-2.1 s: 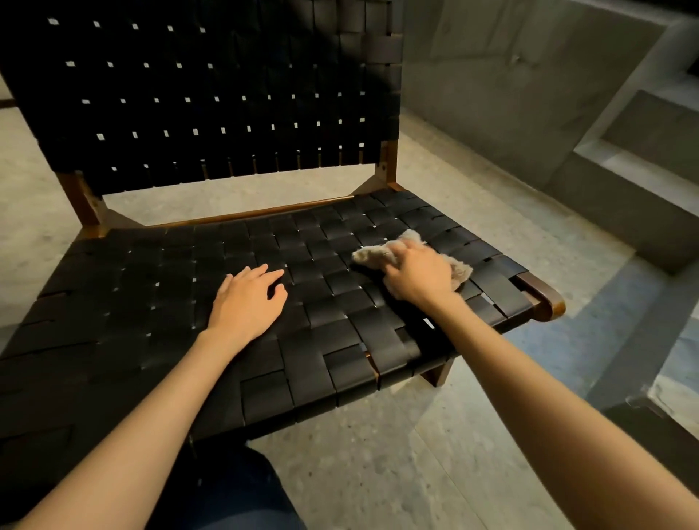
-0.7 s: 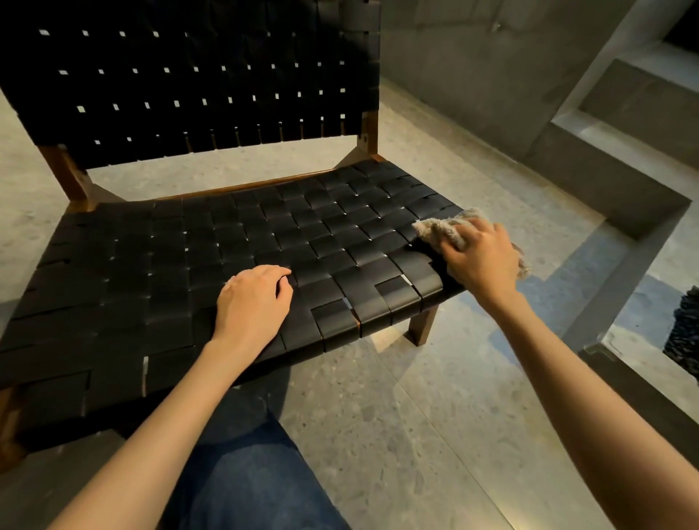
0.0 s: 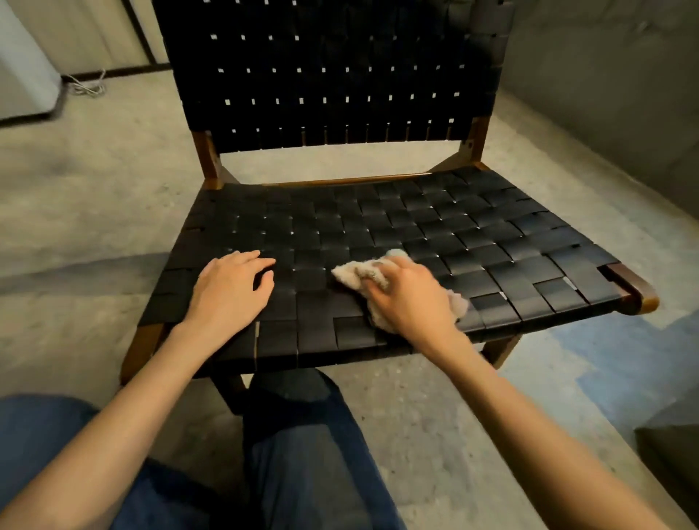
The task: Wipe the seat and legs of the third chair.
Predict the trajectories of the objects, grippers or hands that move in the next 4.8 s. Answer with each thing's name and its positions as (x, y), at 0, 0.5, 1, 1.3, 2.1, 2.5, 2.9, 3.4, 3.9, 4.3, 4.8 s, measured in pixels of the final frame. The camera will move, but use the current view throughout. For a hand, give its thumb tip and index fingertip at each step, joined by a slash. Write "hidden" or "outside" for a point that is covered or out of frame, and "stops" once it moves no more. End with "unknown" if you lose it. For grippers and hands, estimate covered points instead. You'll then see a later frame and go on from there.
beige fluffy cleaning cloth: (391, 286) (312, 268) (395, 246) (299, 241) (297, 221) (400, 206) (297, 196) (387, 187) (237, 186) (294, 195) (224, 204)
left hand: (270, 270)/(271, 254) (257, 267)/(257, 246) (277, 248)/(278, 230) (256, 247)/(250, 227) (257, 231)/(253, 211) (270, 218)/(267, 199) (270, 220)/(265, 200) (270, 219)/(264, 198) (213, 232)/(207, 209) (209, 226)/(204, 207) (190, 260)/(193, 237)
right hand: (365, 280)/(367, 268) (285, 260)/(290, 270) (374, 240)/(376, 234) (275, 234)/(278, 226) (270, 215)/(278, 203) (378, 201)/(388, 196) (275, 190)/(278, 183) (372, 181)/(378, 178) (218, 179)/(220, 175) (278, 189)/(280, 190) (201, 205)/(203, 203)

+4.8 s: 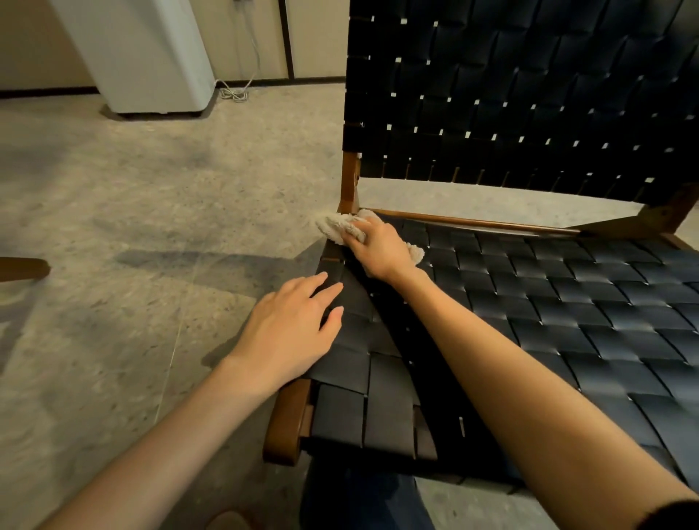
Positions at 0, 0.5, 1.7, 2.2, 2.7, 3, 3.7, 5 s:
beige fluffy cleaning cloth: (366, 235) (385, 248) (444, 304) (368, 293) (497, 337) (346, 336) (376, 375) (424, 362)
left hand: (339, 301)/(340, 272) (335, 317)/(343, 289) (322, 327)/(327, 299) (319, 326)/(315, 296) (320, 323)/(320, 296) (292, 333)/(302, 333) (315, 332)/(326, 306) (326, 308)/(345, 279)
right hand: (345, 233)/(344, 229) (367, 244)/(371, 230) (425, 301)/(420, 286) (346, 289)/(345, 284) (471, 328)/(474, 317) (321, 326)/(327, 316) (350, 366)/(355, 354) (398, 338)/(404, 331)

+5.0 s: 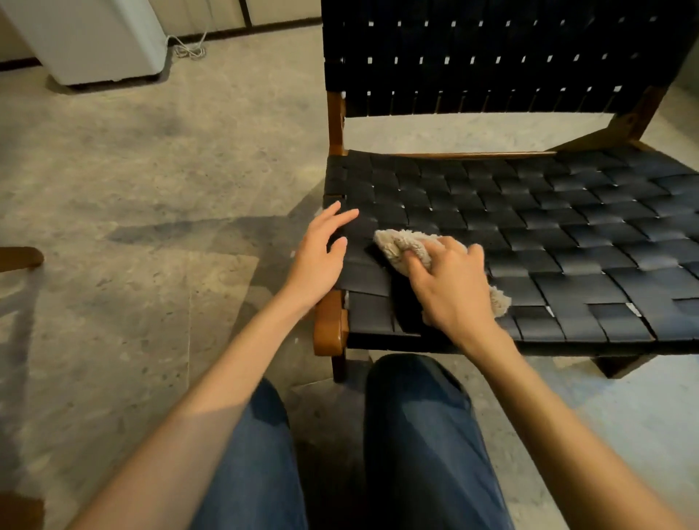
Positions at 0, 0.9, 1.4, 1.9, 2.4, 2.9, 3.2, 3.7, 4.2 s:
beige fluffy cleaning cloth: (435, 268) (354, 311) (345, 324) (349, 335) (471, 327) outside outside outside outside
left hand: (342, 236)/(355, 208) (337, 229)/(353, 215) (339, 229)/(359, 224) (339, 229)/(361, 223) (433, 267)/(451, 248) (631, 318)/(634, 286) outside outside outside
right hand: (411, 250)/(413, 247) (339, 296)/(343, 290) (306, 331)/(305, 309) (317, 348)/(306, 323) (470, 313)/(480, 292) outside outside outside outside

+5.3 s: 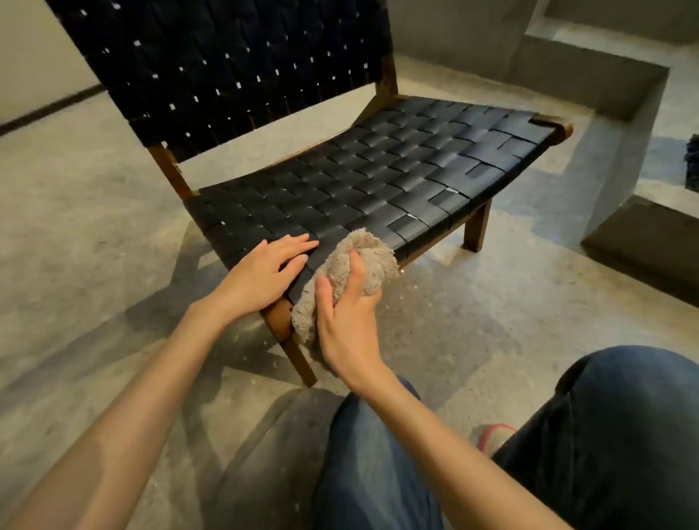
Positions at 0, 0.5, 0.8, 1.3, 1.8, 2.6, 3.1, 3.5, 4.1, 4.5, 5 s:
beige fluffy cleaning cloth: (344, 284) (326, 279) (384, 223) (340, 174) (311, 232) (310, 253) (317, 177) (327, 176) (313, 87) (345, 223) (318, 239)
left hand: (306, 253)/(317, 235) (303, 244)/(317, 233) (375, 227)/(373, 202) (322, 174)/(307, 133) (278, 271)/(289, 186) (304, 240)/(272, 234) (255, 105)/(256, 94) (291, 163)/(281, 105) (192, 31)/(210, 22) (252, 223)/(266, 224) (265, 287)/(270, 260)
right hand: (322, 275)/(351, 245) (305, 313)/(321, 247) (381, 257)/(396, 176) (398, 150)/(392, 136) (368, 253)/(342, 196) (329, 204)/(329, 203) (403, 91)/(387, 91) (384, 115)/(399, 85) (422, 33)/(405, 15) (397, 197)/(390, 189) (389, 222)/(383, 222)

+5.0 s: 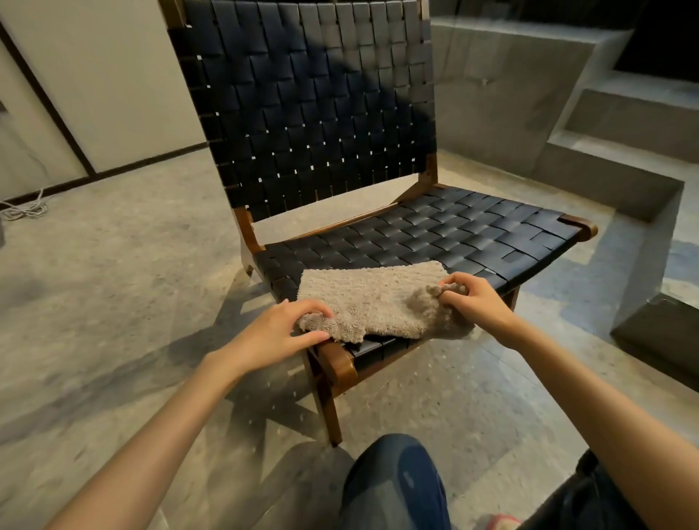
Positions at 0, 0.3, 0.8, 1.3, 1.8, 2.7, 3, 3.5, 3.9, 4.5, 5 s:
beige fluffy cleaning cloth: (378, 302) (392, 305) (381, 293) (383, 296) (362, 291) (331, 292) (321, 304) (323, 363) (316, 463) (331, 434) (313, 362)
left hand: (333, 337)/(337, 315) (326, 301)/(324, 304) (315, 270)/(308, 289) (319, 288)/(303, 258) (314, 294)/(309, 271) (297, 313)/(301, 291) (288, 329)/(281, 307) (284, 405)/(279, 375) (292, 474)/(304, 463) (304, 423)/(310, 424) (291, 376)/(295, 359)
right hand: (438, 294)/(433, 293) (444, 288)/(440, 283) (430, 263)/(433, 262) (450, 275)/(478, 269) (399, 250)/(401, 259) (318, 312)/(308, 294) (313, 320)/(296, 303) (330, 378)/(312, 358) (329, 477)/(309, 452) (345, 408)/(338, 404) (339, 367)/(331, 358)

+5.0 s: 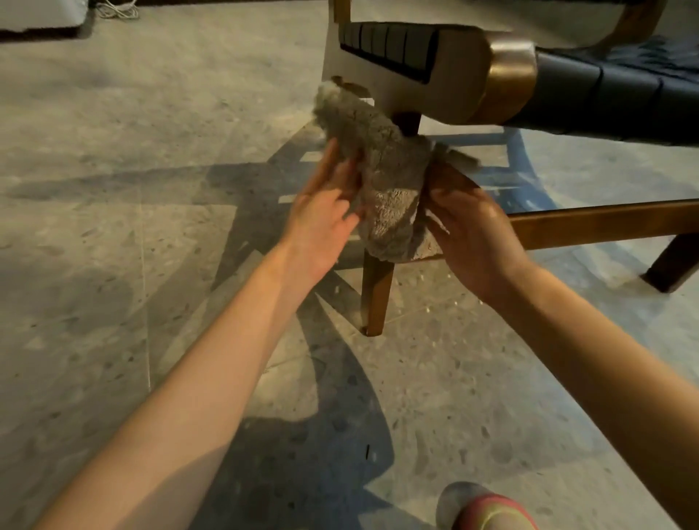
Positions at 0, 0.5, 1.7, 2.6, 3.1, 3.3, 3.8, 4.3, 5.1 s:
beige fluffy cleaning cloth: (390, 175) (388, 165) (371, 327) (460, 222) (453, 233) (459, 235) (595, 222) (669, 216) (466, 236)
left hand: (347, 187)/(361, 163) (375, 155)/(373, 120) (362, 316)/(358, 303) (413, 245)/(421, 235) unknown
right hand: (431, 193)/(422, 174) (394, 175)/(385, 171) (390, 327)/(387, 303) (486, 208)/(493, 197) (441, 252)/(448, 209) (448, 263)/(455, 205) (577, 246)/(591, 206) (649, 237)/(673, 200) (457, 264)/(476, 214)

